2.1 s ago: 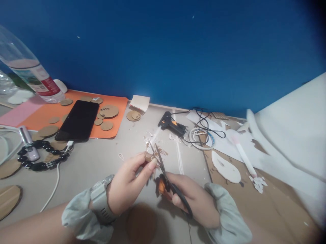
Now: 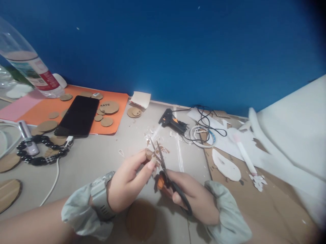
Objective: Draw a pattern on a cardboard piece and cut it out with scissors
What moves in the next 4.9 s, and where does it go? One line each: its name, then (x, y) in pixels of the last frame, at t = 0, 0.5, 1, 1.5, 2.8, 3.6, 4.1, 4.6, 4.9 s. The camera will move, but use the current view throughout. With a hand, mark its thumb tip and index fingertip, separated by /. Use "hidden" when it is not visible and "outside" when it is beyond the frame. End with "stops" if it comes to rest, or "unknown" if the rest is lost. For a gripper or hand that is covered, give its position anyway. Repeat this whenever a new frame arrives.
small patterned cardboard piece: (154, 157) (154, 155) (154, 154) (155, 151) (158, 152) (159, 153) (158, 154) (158, 154) (156, 144)
left hand: (154, 159)/(157, 171) (154, 158)/(157, 168) (152, 157)/(156, 166) (153, 156)/(157, 163) (155, 156)/(157, 164) (156, 156)/(159, 163) (156, 157)/(158, 165) (155, 155)/(155, 166) (148, 145)/(149, 162)
right hand: (174, 195)/(161, 192) (171, 192)/(167, 193) (168, 191)/(169, 193) (165, 189)/(171, 192) (161, 184)/(169, 189) (161, 184)/(168, 188) (160, 185)/(168, 189) (162, 186)/(167, 190) (165, 193)/(163, 190)

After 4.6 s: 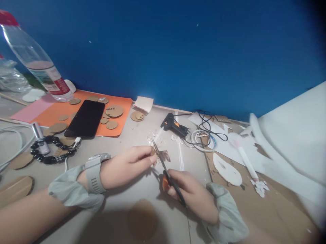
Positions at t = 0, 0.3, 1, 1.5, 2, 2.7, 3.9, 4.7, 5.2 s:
small patterned cardboard piece: (160, 155) (158, 146) (157, 152) (158, 153) (159, 151) stops
left hand: (157, 156)/(157, 167) (151, 147)/(151, 163) (150, 151)/(146, 165) (151, 152)/(146, 166) (151, 155)/(152, 166) (154, 154)/(153, 166) stops
right hand: (163, 186)/(169, 191) (166, 192)/(165, 191) (163, 196)/(166, 196) (163, 196)/(166, 196) (163, 187)/(167, 193) (172, 187)/(166, 193) (170, 186)/(167, 192) (168, 186)/(168, 193) (167, 186)/(169, 192)

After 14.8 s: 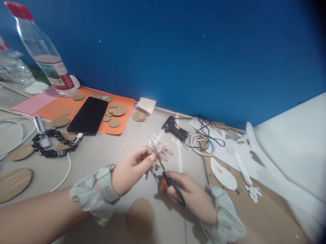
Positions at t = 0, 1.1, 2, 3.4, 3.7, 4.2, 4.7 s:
left hand: (156, 155)/(153, 165) (157, 155)/(155, 164) (159, 157)/(158, 165) (158, 158)/(156, 166) (160, 158)/(157, 167) (150, 150)/(152, 154) (151, 151)/(152, 158)

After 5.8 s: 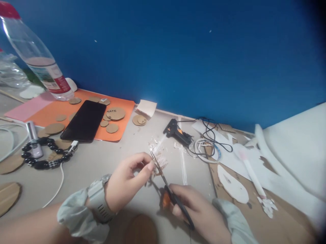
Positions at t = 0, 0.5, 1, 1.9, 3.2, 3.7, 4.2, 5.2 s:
black and orange scissors: (168, 188) (170, 187) (195, 172) (175, 190) (169, 191) (169, 193) (169, 192) (169, 191)
small patterned cardboard piece: (158, 164) (159, 165) (167, 184) (157, 172) (160, 174) (162, 174) (160, 173) (159, 172)
left hand: (154, 162)/(153, 174) (154, 163)/(155, 173) (162, 178)/(162, 189) (152, 163)/(146, 179) (157, 167)/(152, 182) (158, 168)/(152, 182) (158, 165)/(153, 181) (159, 166)/(154, 178)
right hand: (166, 204)/(168, 209) (177, 205)/(163, 208) (174, 180)/(176, 182) (197, 207)/(166, 212) (176, 218)/(163, 212) (169, 220)/(165, 217) (178, 212)/(163, 213) (174, 207)/(168, 213)

